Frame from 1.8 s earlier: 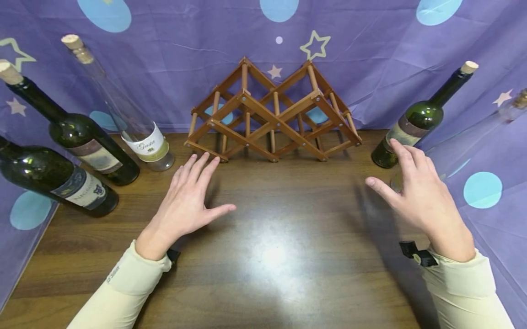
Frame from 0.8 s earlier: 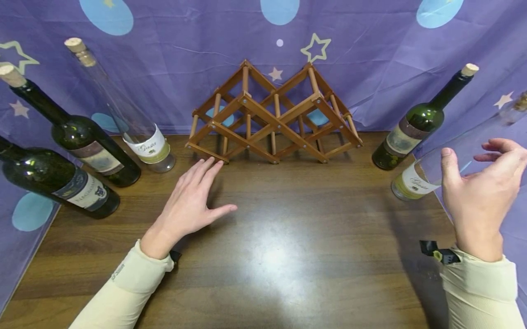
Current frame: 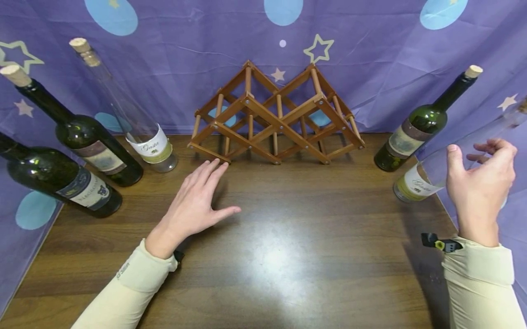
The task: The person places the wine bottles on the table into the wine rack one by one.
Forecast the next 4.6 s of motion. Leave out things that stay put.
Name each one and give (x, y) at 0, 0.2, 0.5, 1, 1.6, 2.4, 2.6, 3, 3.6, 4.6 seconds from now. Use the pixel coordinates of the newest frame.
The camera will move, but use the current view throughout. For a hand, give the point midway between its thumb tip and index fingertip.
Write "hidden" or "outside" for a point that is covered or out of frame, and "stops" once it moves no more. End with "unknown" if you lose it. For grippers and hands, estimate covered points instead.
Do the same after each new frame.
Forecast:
clear wine bottle with white and yellow label: (455, 154) (455, 154) (453, 155) (449, 153) (432, 150) (386, 147) (375, 148) (349, 152) (319, 161) (299, 171)
right hand: (464, 142) (464, 142) (462, 140) (458, 138) (445, 134) (396, 132) (385, 133) (360, 139) (331, 150) (313, 162)

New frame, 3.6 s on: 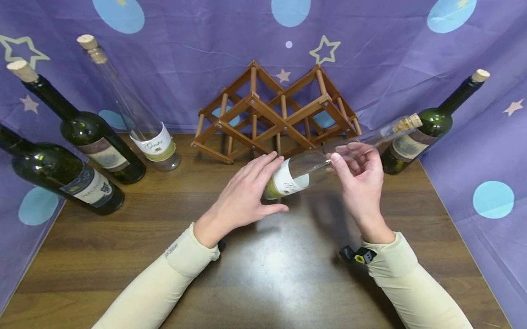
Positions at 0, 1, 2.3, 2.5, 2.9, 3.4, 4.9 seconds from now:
clear wine bottle with white and yellow label: (324, 162) (304, 172) (287, 166) (285, 167) (283, 170) (284, 179) (294, 184)
left hand: (279, 184) (276, 182) (256, 169) (255, 167) (255, 169) (258, 177) (256, 180)
right hand: (336, 152) (317, 163) (307, 174) (310, 177) (318, 173) (310, 174) (317, 188)

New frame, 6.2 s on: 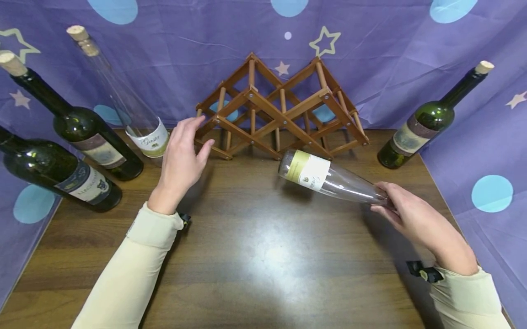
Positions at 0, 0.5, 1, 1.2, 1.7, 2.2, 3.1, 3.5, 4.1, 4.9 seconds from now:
clear wine bottle with white and yellow label: (344, 183) (366, 183) (378, 182) (377, 182) (373, 180) (359, 177) (342, 166) (340, 158) (337, 149) (336, 147)
right hand: (368, 199) (390, 206) (399, 208) (397, 208) (390, 209) (375, 209) (343, 194) (339, 185) (336, 174) (341, 163)

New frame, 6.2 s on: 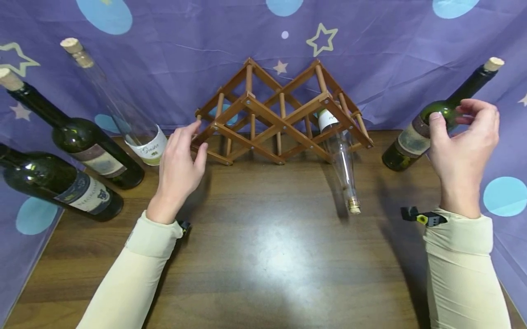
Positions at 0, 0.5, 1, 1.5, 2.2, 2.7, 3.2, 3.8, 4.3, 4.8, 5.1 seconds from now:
dark green wine bottle with cream and mauve label: (436, 119) (436, 119) (436, 119) (436, 120) (440, 120) (449, 115) (447, 114) (428, 120) (396, 130) (358, 146) (342, 153)
left hand: (197, 132) (200, 146) (205, 166) (217, 188) (223, 195) (225, 192) (231, 187) (240, 180) (250, 179) (262, 180) (270, 181)
right hand: (445, 106) (460, 99) (447, 97) (450, 95) (457, 93) (469, 85) (476, 77) (458, 82) (419, 98) (377, 121) (361, 129)

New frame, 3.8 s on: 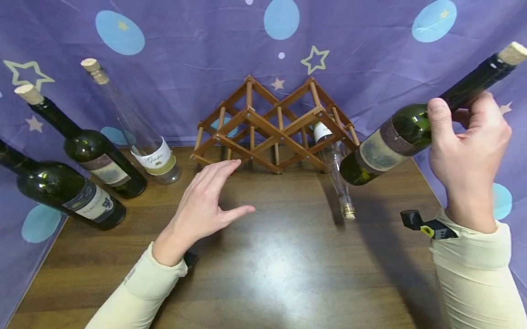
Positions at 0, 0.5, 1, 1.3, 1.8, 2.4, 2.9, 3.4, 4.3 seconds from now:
dark green wine bottle with cream and mauve label: (408, 130) (382, 139) (349, 154) (335, 160) (319, 168) (311, 173) (308, 176) (305, 178) (292, 176)
left hand: (241, 186) (251, 184) (262, 185) (269, 186) (276, 187) (277, 190) (274, 188) (270, 189) (256, 187)
right hand: (432, 97) (400, 111) (365, 131) (352, 138) (336, 150) (327, 158) (324, 160) (321, 166) (326, 181)

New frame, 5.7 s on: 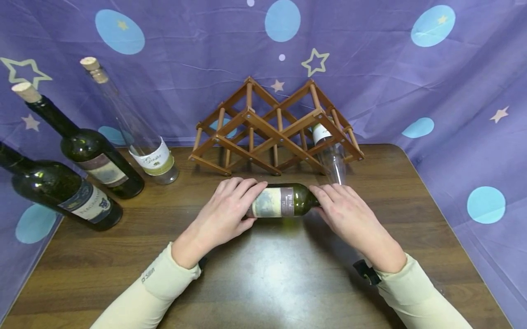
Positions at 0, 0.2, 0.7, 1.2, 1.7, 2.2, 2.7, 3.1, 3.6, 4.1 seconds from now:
dark green wine bottle with cream and mauve label: (294, 200) (294, 203) (298, 205) (305, 203) (314, 199) (324, 196) (335, 192) (345, 189) (354, 182) (363, 177)
left hand: (254, 201) (255, 203) (256, 203) (257, 202) (251, 191) (235, 172) (215, 154) (208, 146) (204, 144) (205, 144)
right hand: (306, 199) (306, 202) (310, 204) (319, 205) (330, 203) (343, 202) (355, 201) (365, 203) (375, 200) (383, 197)

